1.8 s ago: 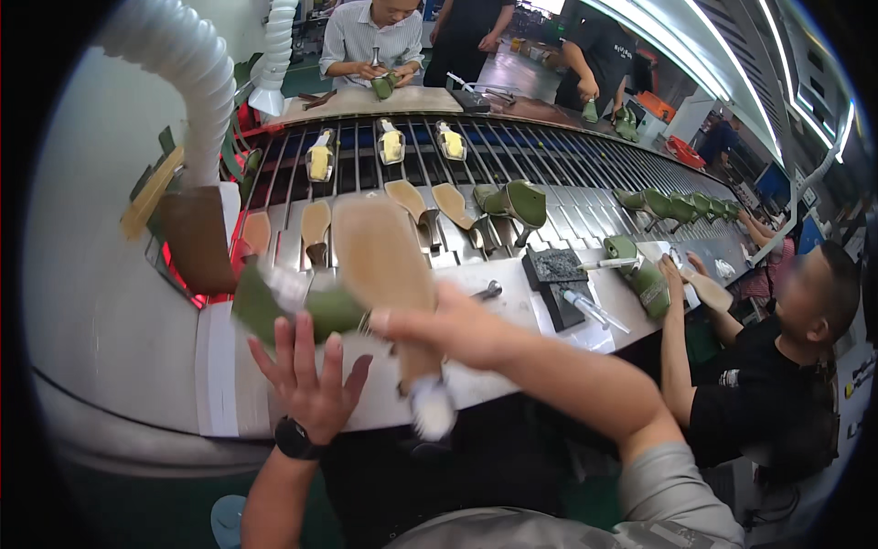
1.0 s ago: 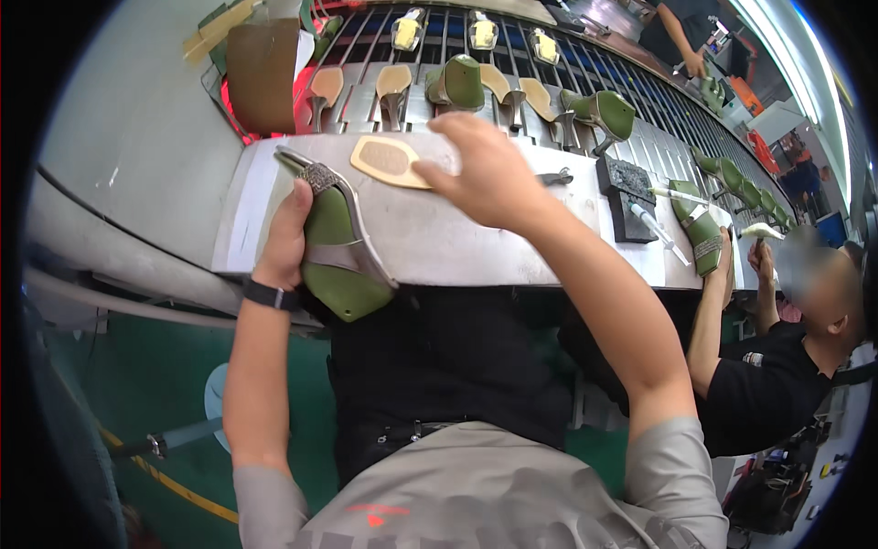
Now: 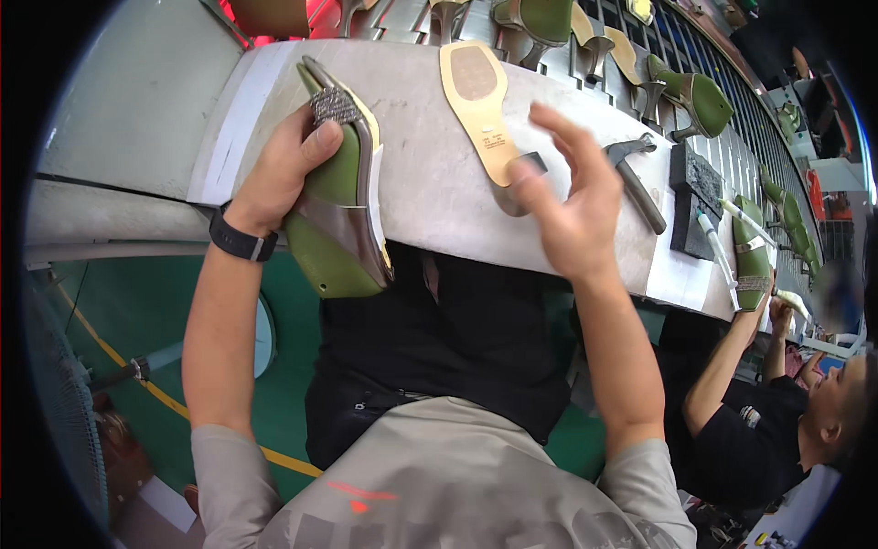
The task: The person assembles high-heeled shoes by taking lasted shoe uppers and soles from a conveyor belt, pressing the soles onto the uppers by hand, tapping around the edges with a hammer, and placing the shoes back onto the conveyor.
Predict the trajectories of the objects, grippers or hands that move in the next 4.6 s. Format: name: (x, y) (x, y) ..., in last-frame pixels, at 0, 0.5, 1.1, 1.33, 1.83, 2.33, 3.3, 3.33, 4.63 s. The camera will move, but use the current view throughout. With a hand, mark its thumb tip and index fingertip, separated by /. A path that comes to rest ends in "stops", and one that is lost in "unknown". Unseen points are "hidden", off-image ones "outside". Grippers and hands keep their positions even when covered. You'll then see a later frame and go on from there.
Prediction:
green shoe last with metallic rhinestone upper: (339, 192) (347, 160) (367, 138) (367, 138) (367, 138) (543, 119) (551, 182) (550, 182) (482, 234)
tan sole with silver high heel: (490, 130) (488, 132) (507, 257) (506, 259) (517, 257) (604, 298) (549, 292) (549, 292) (567, 342)
left hand: (334, 117)/(355, 106) (406, 88)/(396, 77) (475, 312)/(472, 301) (485, 312)/(480, 309) (451, 109)/(420, 45) (553, 97)/(522, 8) (617, 403)/(617, 132) (619, 403)/(616, 134) (611, 229)/(578, 185)
right hand: (515, 155)/(529, 122) (510, 153)/(518, 142) (510, 318)/(506, 302) (507, 319)/(502, 314) (511, 293)/(495, 287) (586, 318)/(558, 295) (535, 336)/(512, 349) (535, 336)/(511, 349) (479, 373)/(489, 385)

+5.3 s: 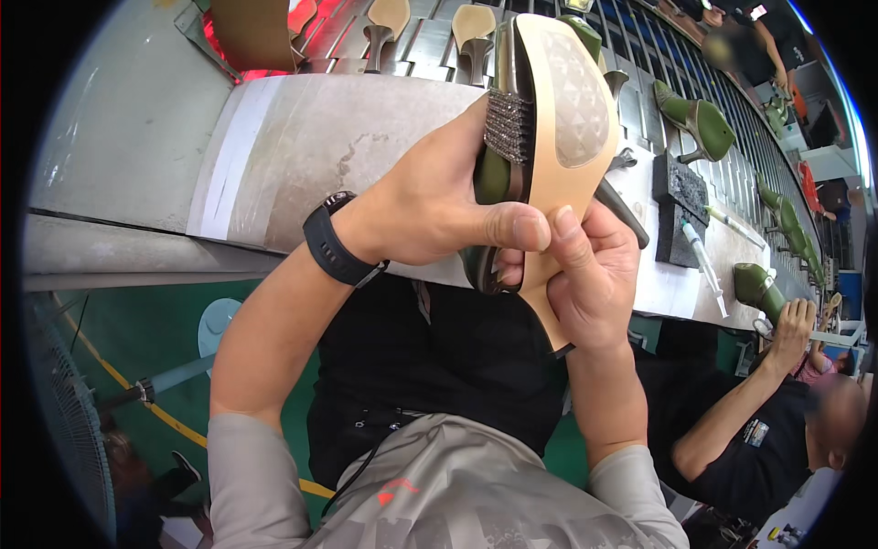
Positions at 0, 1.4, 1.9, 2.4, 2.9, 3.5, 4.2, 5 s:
green shoe last with metallic rhinestone upper: (499, 172) (394, 289) (412, 320) (414, 329) (421, 318) (523, 168) (464, 274) (475, 254)
tan sole with silver high heel: (560, 178) (389, 361) (412, 405) (417, 416) (439, 389) (569, 211) (505, 289) (513, 255)
left hand: (560, 230)/(549, 132) (421, 403)/(378, 247) (437, 395)/(403, 299) (411, 360)/(391, 299) (391, 296)/(399, 259) (492, 285)/(497, 166) (542, 209)/(547, 186) (505, 126)/(540, 184)
right hand: (570, 204)/(524, 199) (425, 364)/(449, 342) (463, 381)/(486, 361) (469, 391)/(486, 370) (465, 410)/(503, 360) (586, 207)/(537, 212) (606, 342)/(593, 251) (547, 267)/(486, 251)

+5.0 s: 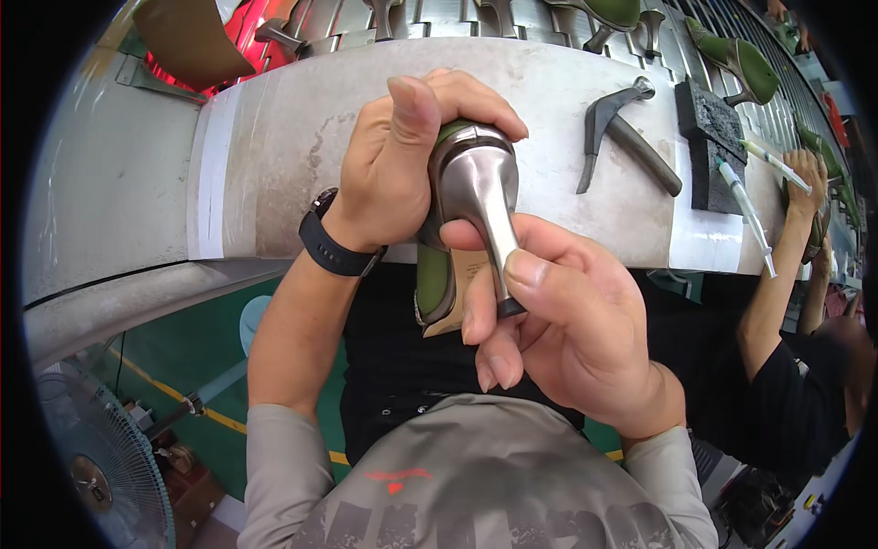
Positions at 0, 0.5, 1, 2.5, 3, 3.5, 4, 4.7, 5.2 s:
green shoe last with metallic rhinestone upper: (439, 240) (436, 229) (437, 228) (451, 213) (472, 204) (474, 207) (470, 204) (476, 205) (454, 191)
tan sole with silver high heel: (473, 240) (471, 223) (469, 217) (507, 194) (525, 190) (524, 194) (520, 196) (530, 191) (501, 191)
left hand: (405, 75)/(511, 135) (407, 89)/(505, 137) (440, 90)/(508, 130) (477, 18)/(524, 74) (517, 13)/(523, 78) (513, 12)/(518, 76) (507, 5)/(521, 70) (521, 12)/(523, 81) (507, 89)/(488, 52)
right hand: (515, 253)/(450, 234) (504, 247)/(438, 228) (497, 228)/(440, 217) (490, 150)/(541, 178) (498, 139)/(524, 153) (501, 157)/(537, 166) (507, 162)/(527, 160) (513, 238)/(551, 144) (462, 152)/(480, 115)

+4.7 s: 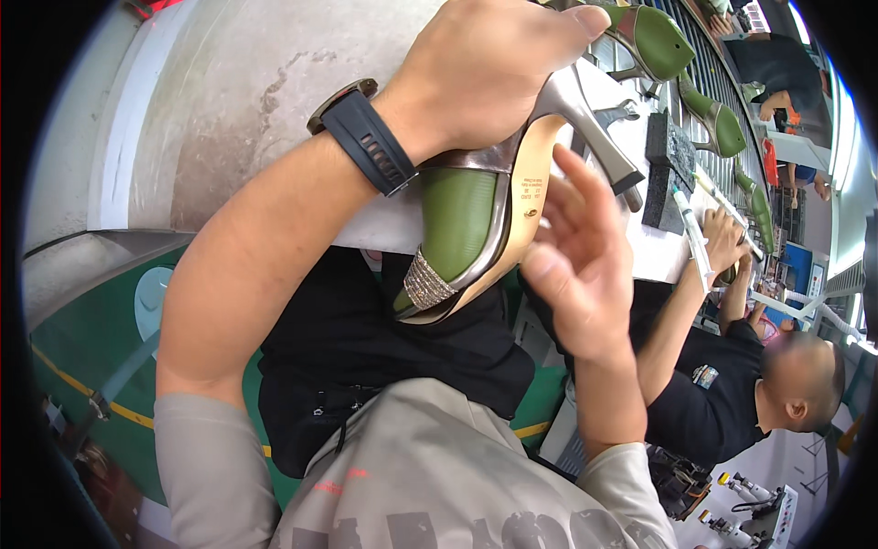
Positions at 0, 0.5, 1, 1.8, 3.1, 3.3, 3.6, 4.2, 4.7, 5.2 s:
green shoe last with metallic rhinestone upper: (464, 192) (450, 174) (362, 129) (379, 122) (434, 125) (438, 123) (450, 126) (450, 123) (439, 120) (446, 128)
tan sole with silver high heel: (530, 189) (507, 185) (402, 171) (388, 170) (442, 174) (442, 173) (458, 175) (455, 170) (448, 162) (458, 163)
dark cobbler's hammer: (615, 121) (615, 121) (615, 121) (615, 121) (595, 135) (595, 196) (619, 241) (541, 258) (526, 280) (509, 292)
left hand: (601, 13)/(548, 73) (565, 83)/(526, 31) (362, 236)/(343, 128) (364, 215)/(340, 120) (416, 184)/(437, 75) (412, 189)/(451, 65) (401, 190)/(457, 69) (404, 195)/(454, 66) (395, 210)/(458, 58) (414, 200)/(459, 64)
right hand: (514, 240)/(553, 144) (485, 133)/(496, 93) (390, 194)/(398, 90) (406, 157)/(414, 84) (605, 159)/(605, 108) (584, 173)/(586, 125) (540, 222)/(563, 153) (470, 232)/(502, 182) (437, 271)/(455, 211) (436, 253)/(459, 198)

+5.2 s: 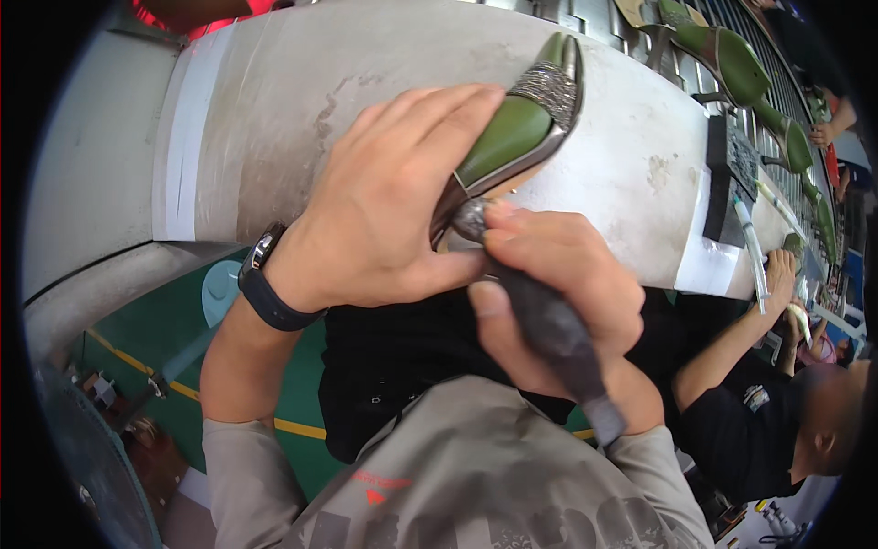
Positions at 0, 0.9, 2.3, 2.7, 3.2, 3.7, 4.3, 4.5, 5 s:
green shoe last with metallic rhinestone upper: (497, 151) (536, 139) (536, 156) (521, 121) (572, 181) (513, 195) (417, 204) (418, 200) (420, 194)
tan sole with silver high heel: (510, 185) (559, 152) (553, 172) (556, 115) (679, 258) (652, 324) (483, 196) (486, 197) (490, 191)
dark cobbler's hammer: (546, 323) (686, 233) (707, 115) (717, 219) (742, 496) (822, 426) (587, 385) (612, 369) (646, 290)
left hand: (470, 220)/(504, 86) (518, 185)/(570, 54) (519, 199)/(573, 66) (524, 157)/(556, 39) (665, 238)/(742, 150) (624, 269)/(748, 225) (513, 281)/(480, 255) (509, 281)/(476, 261) (486, 255)/(493, 257)
right hand: (487, 275)/(507, 228) (603, 220)/(625, 172) (655, 116)/(630, 93) (608, 198)/(614, 153) (680, 512)/(770, 484) (778, 474)/(808, 335) (537, 368)/(550, 335) (561, 369)/(579, 323) (585, 314)/(569, 256)

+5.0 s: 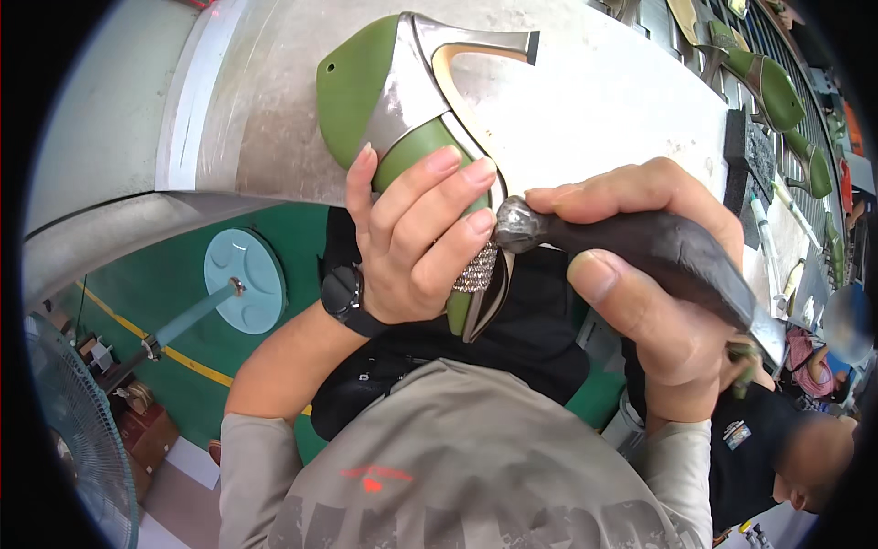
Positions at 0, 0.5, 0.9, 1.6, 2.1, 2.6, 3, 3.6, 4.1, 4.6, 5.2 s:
green shoe last with metallic rhinestone upper: (409, 148) (401, 154) (408, 154) (411, 154) (414, 155) (424, 163) (439, 160) (404, 148) (469, 344) (473, 426) (507, 413)
tan sole with silver high heel: (483, 148) (475, 147) (482, 141) (482, 144) (484, 148) (483, 131) (491, 126) (473, 147) (446, 394) (441, 453) (563, 401)
dark cobbler's hammer: (652, 247) (591, 371) (652, 243) (652, 211) (657, 225) (624, 94) (626, 111) (651, 99) (644, 163) stops
left hand: (478, 219)/(482, 215) (491, 235)/(474, 214) (493, 225)/(487, 218) (489, 226)/(489, 215) (493, 238)/(477, 220) (507, 251)/(503, 239) (518, 252)/(520, 239) (482, 272)/(393, 187) (227, 295)/(342, 281) (301, 308)/(409, 395) (478, 451)/(518, 332)
right hand: (580, 274)/(565, 217) (529, 371)/(542, 316) (595, 251)/(589, 196) (602, 197)/(597, 158) (625, 217)/(601, 178) (523, 53)/(526, 75) (538, 66)/(536, 77) (544, 91)/(548, 91) (630, 352)/(502, 287) (501, 456)/(508, 377) (494, 411)/(552, 427)

